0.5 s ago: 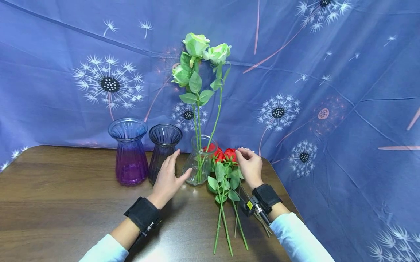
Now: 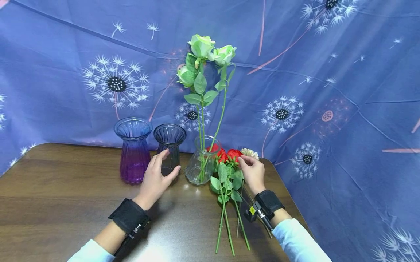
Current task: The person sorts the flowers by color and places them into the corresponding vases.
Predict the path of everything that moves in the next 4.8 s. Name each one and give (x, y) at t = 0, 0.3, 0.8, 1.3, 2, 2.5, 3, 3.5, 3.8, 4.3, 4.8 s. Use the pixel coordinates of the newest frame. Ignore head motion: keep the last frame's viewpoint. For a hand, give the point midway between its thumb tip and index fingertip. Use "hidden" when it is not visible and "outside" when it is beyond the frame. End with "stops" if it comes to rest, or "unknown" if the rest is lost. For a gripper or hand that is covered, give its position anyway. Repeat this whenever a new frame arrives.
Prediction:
red rose with leafy stem: (229, 180) (229, 180) (229, 180) (229, 180) (230, 180) (234, 174) (242, 165) (242, 144) (240, 115) (229, 80) (208, 70)
left hand: (176, 159) (166, 155) (165, 149) stops
right hand: (244, 158) (243, 164) (239, 171) (233, 175) (234, 176) (240, 169) (251, 158) (251, 134) (247, 110) (236, 68) (217, 55)

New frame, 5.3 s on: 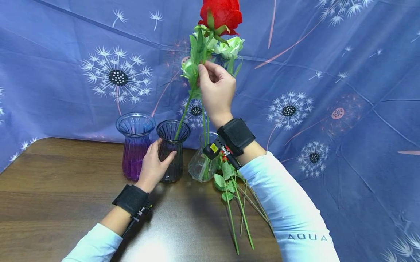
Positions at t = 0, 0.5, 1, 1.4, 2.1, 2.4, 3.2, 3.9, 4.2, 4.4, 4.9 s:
red rose with leafy stem: (198, 69) (186, 79) (182, 85) (177, 93) (173, 107) (172, 112) (169, 115) stops
right hand: (203, 62) (192, 71) (187, 82) (181, 90) (176, 107) (175, 112) (171, 118) (182, 117) (201, 116) (213, 121) (235, 147)

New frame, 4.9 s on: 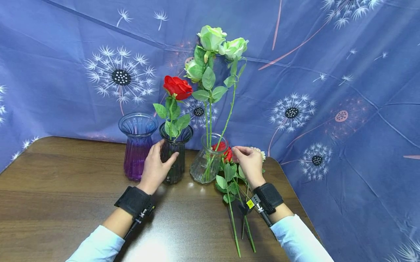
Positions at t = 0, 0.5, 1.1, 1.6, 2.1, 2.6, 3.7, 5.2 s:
red rose with leafy stem: (226, 183) (226, 183) (226, 183) (226, 183) (229, 181) (247, 172) (250, 120) (205, 61)
right hand: (238, 148) (241, 179) (233, 190) (230, 190) (233, 187) (251, 174) (251, 123) (204, 70)

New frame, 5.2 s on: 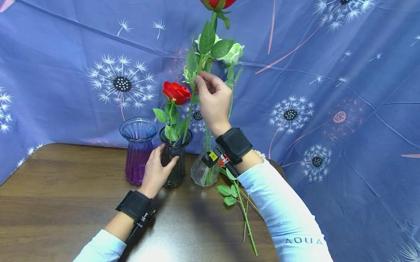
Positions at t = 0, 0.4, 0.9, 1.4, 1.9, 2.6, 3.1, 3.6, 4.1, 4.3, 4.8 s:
red rose with leafy stem: (199, 65) (196, 77) (189, 88) (186, 104) (183, 114) (177, 123) (168, 129) stops
right hand: (201, 74) (197, 83) (194, 95) (189, 109) (184, 123) (184, 128) (191, 124) (214, 131) (239, 146) (245, 154) (247, 180)

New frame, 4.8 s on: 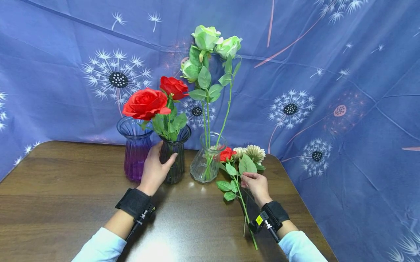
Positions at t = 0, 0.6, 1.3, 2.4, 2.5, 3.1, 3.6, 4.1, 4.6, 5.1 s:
red rose with leafy stem: (237, 183) (237, 183) (237, 180) (258, 165) (259, 162) (253, 141) (240, 118) (230, 99) (222, 71) (210, 71)
right hand: (247, 176) (243, 183) (240, 185) (261, 162) (262, 160) (254, 138) (246, 123) (235, 98) (227, 70) (215, 68)

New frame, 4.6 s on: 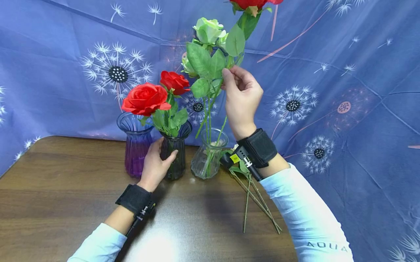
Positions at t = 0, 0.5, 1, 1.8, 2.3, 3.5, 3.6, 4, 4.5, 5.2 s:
red rose with leafy stem: (224, 70) (212, 69) (203, 80) (197, 90) (196, 101) (187, 114) (187, 115) (184, 118) stops
right hand: (229, 67) (217, 65) (207, 77) (200, 89) (199, 98) (189, 119) (189, 119) (189, 118) (193, 119) (225, 123)

